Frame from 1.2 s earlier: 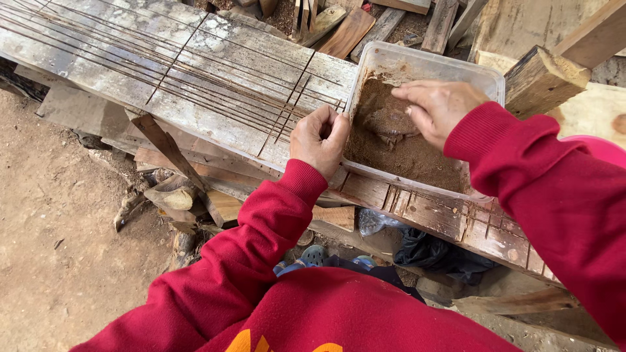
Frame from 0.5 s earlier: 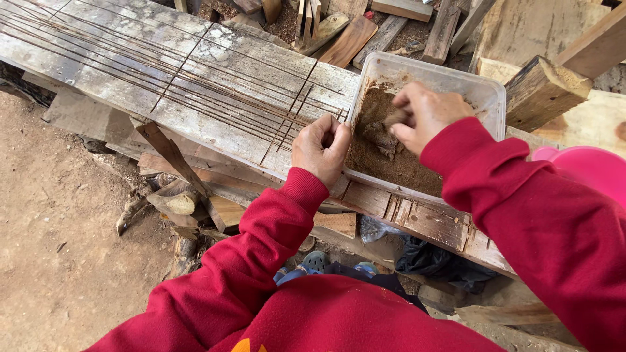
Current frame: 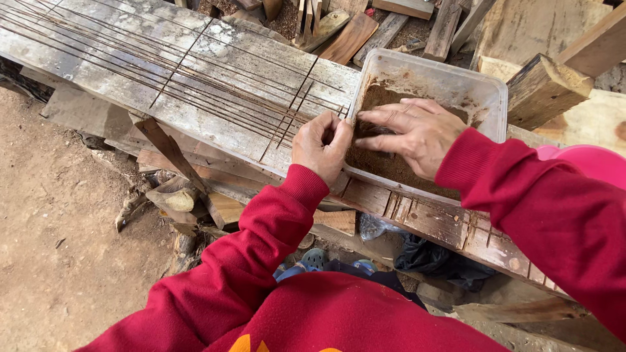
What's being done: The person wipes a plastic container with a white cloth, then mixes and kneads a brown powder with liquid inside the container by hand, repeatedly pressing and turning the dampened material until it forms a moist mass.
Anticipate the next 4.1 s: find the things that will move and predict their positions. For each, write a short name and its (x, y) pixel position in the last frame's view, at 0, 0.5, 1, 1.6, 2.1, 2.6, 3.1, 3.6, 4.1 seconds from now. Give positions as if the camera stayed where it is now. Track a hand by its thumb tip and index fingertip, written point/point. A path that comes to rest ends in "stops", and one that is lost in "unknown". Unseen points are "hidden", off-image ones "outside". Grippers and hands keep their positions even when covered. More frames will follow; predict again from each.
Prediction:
damp brown powder-coated lump: (379, 131) (390, 132) (381, 124) (411, 119) (409, 139) (414, 120) (398, 140) (391, 129) (381, 135)
right hand: (396, 135)/(364, 135) (417, 129)/(389, 107) (395, 104)/(399, 87) (396, 122)/(397, 110) (414, 138)/(406, 107) (402, 132)/(403, 112) (388, 143)/(386, 126) (401, 92)/(398, 84) (384, 146)/(372, 128)

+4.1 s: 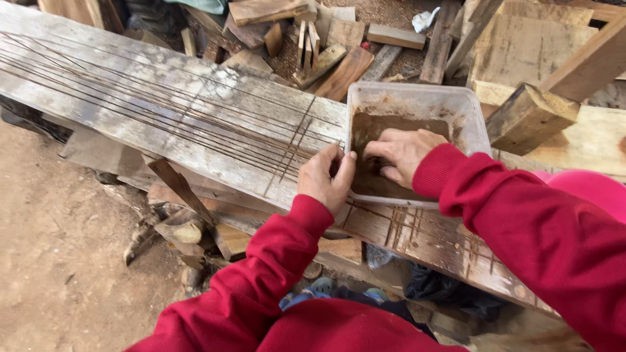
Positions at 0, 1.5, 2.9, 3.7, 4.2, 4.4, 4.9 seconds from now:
damp brown powder-coated lump: (379, 164) (383, 173) (391, 144) (409, 140) (374, 155) (379, 161) (373, 141)
right hand: (384, 173)/(371, 156) (388, 183)/(394, 159) (394, 157)/(388, 128) (397, 154)/(409, 126) (380, 161)/(376, 137) (379, 163)/(373, 148) (378, 118)/(366, 102)

